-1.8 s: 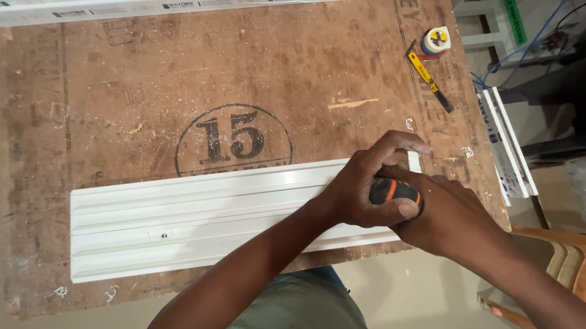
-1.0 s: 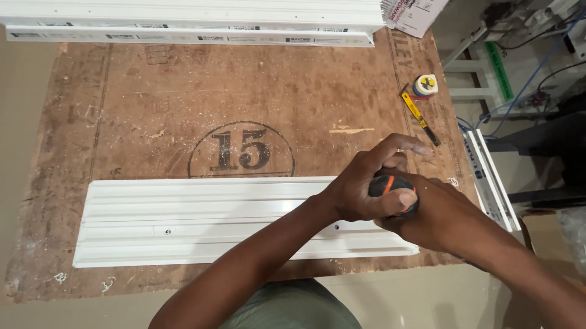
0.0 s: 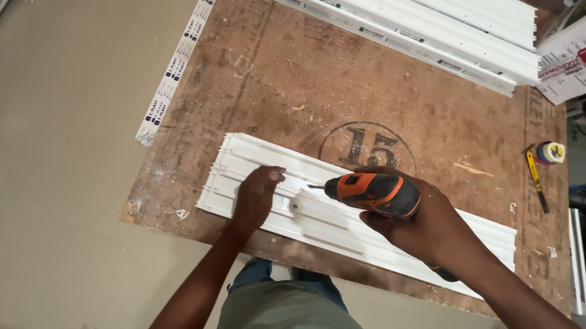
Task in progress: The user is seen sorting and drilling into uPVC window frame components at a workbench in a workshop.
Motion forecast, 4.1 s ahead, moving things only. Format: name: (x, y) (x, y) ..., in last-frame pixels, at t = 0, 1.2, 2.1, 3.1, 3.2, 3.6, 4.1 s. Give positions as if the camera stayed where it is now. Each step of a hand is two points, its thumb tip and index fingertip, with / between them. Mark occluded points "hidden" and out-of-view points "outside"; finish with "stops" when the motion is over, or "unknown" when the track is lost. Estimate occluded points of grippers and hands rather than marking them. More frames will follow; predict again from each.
orange and black cordless drill: (375, 194) (346, 184) (346, 162) (349, 169) stops
left hand: (275, 174)/(280, 175) (277, 174)/(283, 167) (361, 173)/(381, 130) (363, 176)/(380, 132) (363, 176)/(380, 135) (363, 175)/(374, 134) (363, 175)/(379, 133)
right hand: (359, 217)/(354, 174) (329, 204)/(330, 165) (338, 192)/(344, 176) (345, 199)/(343, 169) (346, 200)/(343, 174) (344, 197)/(342, 170) (344, 197)/(340, 164)

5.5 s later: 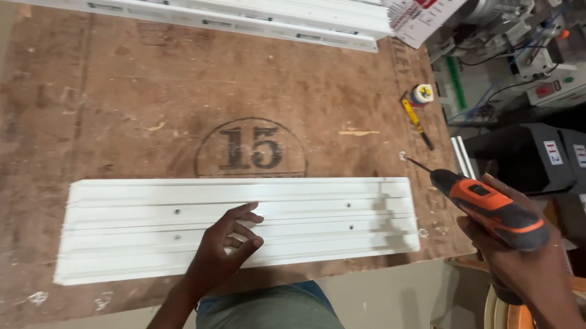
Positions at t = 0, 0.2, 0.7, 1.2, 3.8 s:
orange and black cordless drill: (490, 208) (472, 217) (438, 201) (419, 192) hidden
short white drilled uPVC profile: (270, 245) (270, 245) (262, 254) (268, 249) (250, 202)
short white drilled uPVC profile: (243, 196) (243, 196) (243, 196) (243, 196) (253, 236)
left hand: (260, 244)/(255, 208) (295, 248)/(286, 219) (260, 268)/(244, 264) (246, 263)/(251, 273) (254, 227)/(256, 240)
right hand: (463, 227)/(484, 186) (468, 238)/(478, 195) unknown

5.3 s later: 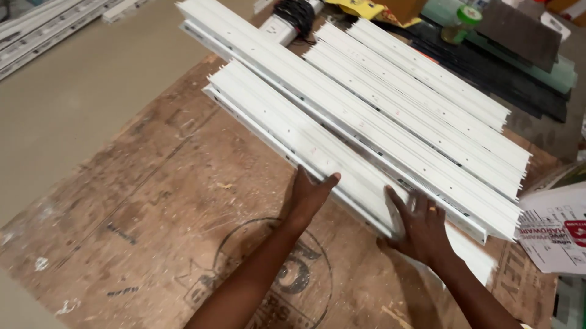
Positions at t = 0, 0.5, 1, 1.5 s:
short white drilled uPVC profile: (348, 169) (336, 153) (344, 161) (344, 161)
short white drilled uPVC profile: (337, 192) (317, 166) (324, 172) (324, 172)
open white cardboard box: (557, 228) (557, 228) (557, 228) outside
left hand: (340, 176)/(297, 166) (370, 194)/(360, 157) (375, 226)/(386, 172) (376, 230)/(390, 174)
right hand: (378, 244)/(386, 188) (422, 198)/(433, 187) (541, 238)/outside outside

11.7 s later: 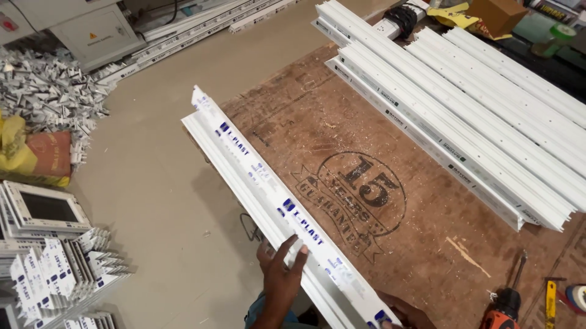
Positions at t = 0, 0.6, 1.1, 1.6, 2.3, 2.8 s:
long white I-Plast uPVC profile: (288, 208) (311, 206) (340, 190) (387, 164) (525, 109) (350, 203)
long white I-Plast uPVC profile: (261, 219) (268, 217) (268, 213) (261, 202) stops
left hand: (305, 251)/(296, 239) (311, 258)/(301, 234) (307, 253)/(285, 227) (376, 243)/(355, 201) (561, 178)/(545, 39) (342, 232)/(400, 196)

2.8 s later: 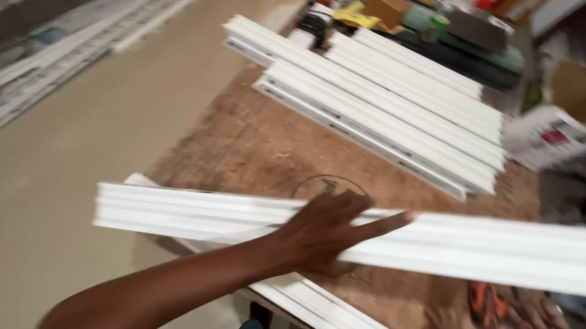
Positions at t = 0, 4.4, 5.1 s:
long white I-Plast uPVC profile: (357, 236) (432, 306) (432, 306)
long white I-Plast uPVC profile: (298, 294) outside outside
left hand: (358, 265)/(408, 216) (317, 271)/(332, 274) (340, 315)/(357, 285)
right hand: (578, 301)/(565, 296) outside outside

